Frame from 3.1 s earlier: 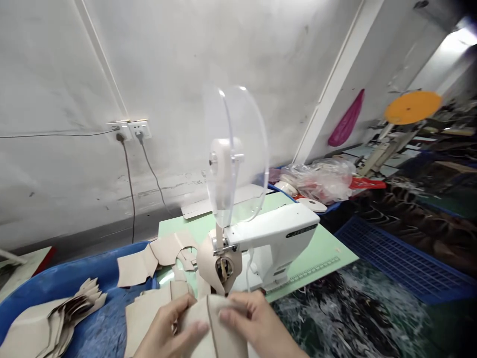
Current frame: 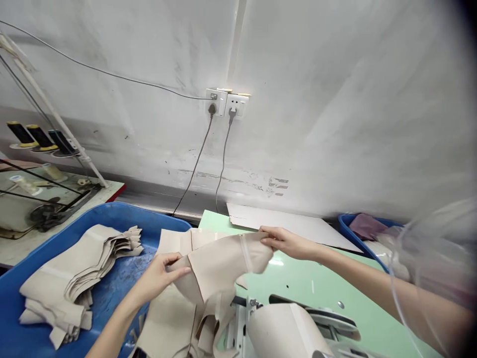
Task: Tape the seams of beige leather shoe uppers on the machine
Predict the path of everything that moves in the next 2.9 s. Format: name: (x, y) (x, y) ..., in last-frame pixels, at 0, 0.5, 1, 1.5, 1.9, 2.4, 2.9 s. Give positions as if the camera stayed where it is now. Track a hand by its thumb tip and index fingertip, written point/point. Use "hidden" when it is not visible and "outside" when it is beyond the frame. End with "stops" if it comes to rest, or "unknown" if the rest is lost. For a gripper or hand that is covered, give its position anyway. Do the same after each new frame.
beige leather shoe upper: (222, 262) (205, 244) (205, 244) (205, 244) hidden hidden hidden
beige leather shoe upper: (213, 316) (213, 316) (225, 304) (222, 260) (204, 250) stops
beige leather shoe upper: (168, 323) (168, 323) (168, 323) (168, 323) (168, 323) (184, 335) hidden
left hand: (192, 267)/(190, 272) (213, 256)/(215, 250) (235, 281)/(231, 284) (196, 261)/(194, 262) (193, 231)/(188, 222) (196, 295)/(198, 301) outside
right hand: (260, 237)/(265, 243) (246, 237)/(242, 225) unknown

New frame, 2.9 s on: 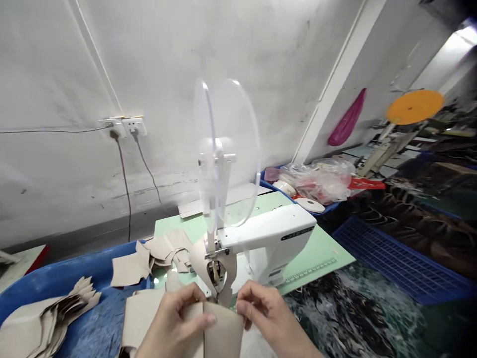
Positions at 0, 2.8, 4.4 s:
beige leather shoe upper: (204, 259) (186, 233) (157, 246)
beige leather shoe upper: (212, 330) (207, 259) (207, 259)
beige leather shoe upper: (142, 316) (142, 316) (171, 340)
left hand: (218, 313)/(206, 315) (197, 224)/(189, 227) (175, 334)/(178, 342)
right hand: (232, 311)/(233, 317) (209, 211)/(207, 213) (217, 353)/(208, 318)

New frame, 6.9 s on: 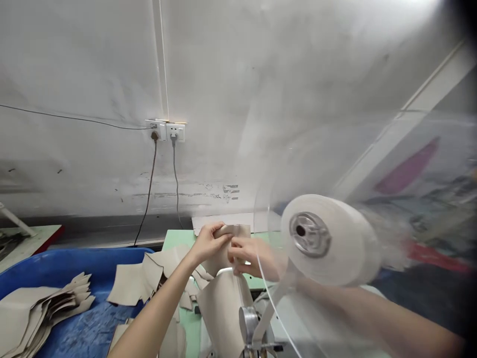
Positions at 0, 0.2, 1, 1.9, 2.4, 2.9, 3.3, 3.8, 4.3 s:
beige leather shoe upper: (224, 249) (222, 250) (230, 261) (171, 259) (154, 270) stops
beige leather shoe upper: hidden hidden (124, 347) (124, 347) outside outside outside outside outside
left hand: (230, 236)/(224, 241) (229, 238)/(222, 243) (177, 296)/(181, 272) (135, 268)/(130, 261) (158, 325)/(164, 322) outside (227, 357)/outside outside outside

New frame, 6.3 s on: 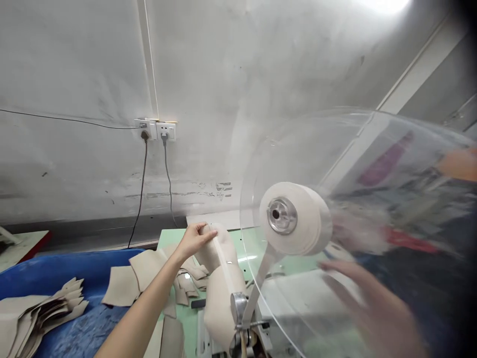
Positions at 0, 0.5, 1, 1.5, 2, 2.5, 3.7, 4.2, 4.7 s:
beige leather shoe upper: (216, 249) (209, 246) (206, 255) (164, 261) (147, 270) stops
beige leather shoe upper: (222, 303) (222, 303) (222, 303) (222, 303) (222, 303) (222, 303) (222, 303) (211, 258) (216, 246)
beige leather shoe upper: outside outside outside outside outside outside (225, 305) stops
left hand: (219, 230)/(214, 237) (223, 229)/(211, 235) (193, 276)/(190, 272) (125, 264)/(121, 272) (116, 342)/(123, 334) outside (215, 265)/(209, 272) (221, 248)/(215, 242) (232, 239)/(230, 230)

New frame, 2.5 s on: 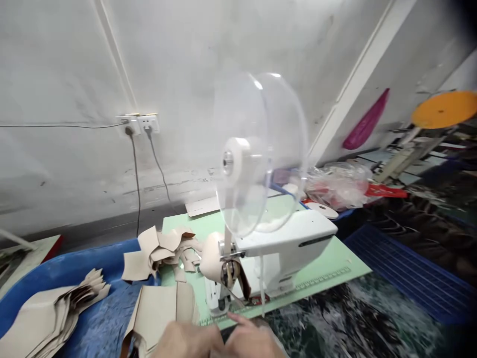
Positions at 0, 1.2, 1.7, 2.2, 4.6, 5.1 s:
beige leather shoe upper: (214, 257) (214, 257) (204, 224) (206, 214) (162, 245) (162, 245)
beige leather shoe upper: (220, 350) (220, 257) stops
left hand: outside/(213, 357) (210, 232)/(207, 239) (214, 219)/(210, 216) (221, 209)/(220, 202) (145, 288)/(147, 285) (148, 311)/(156, 309)

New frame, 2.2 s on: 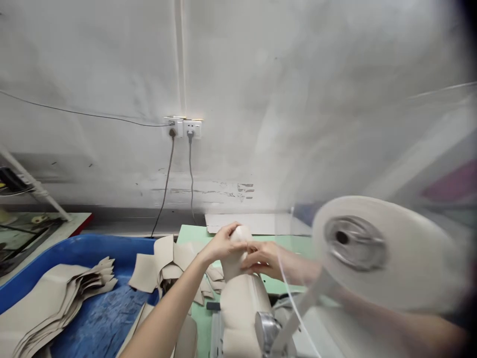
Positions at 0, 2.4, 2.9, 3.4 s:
beige leather shoe upper: (236, 251) (173, 256) stops
beige leather shoe upper: (183, 338) (183, 338) outside outside
left hand: (252, 245)/(251, 235) (145, 301)/(147, 296) (141, 334)/(150, 334) outside

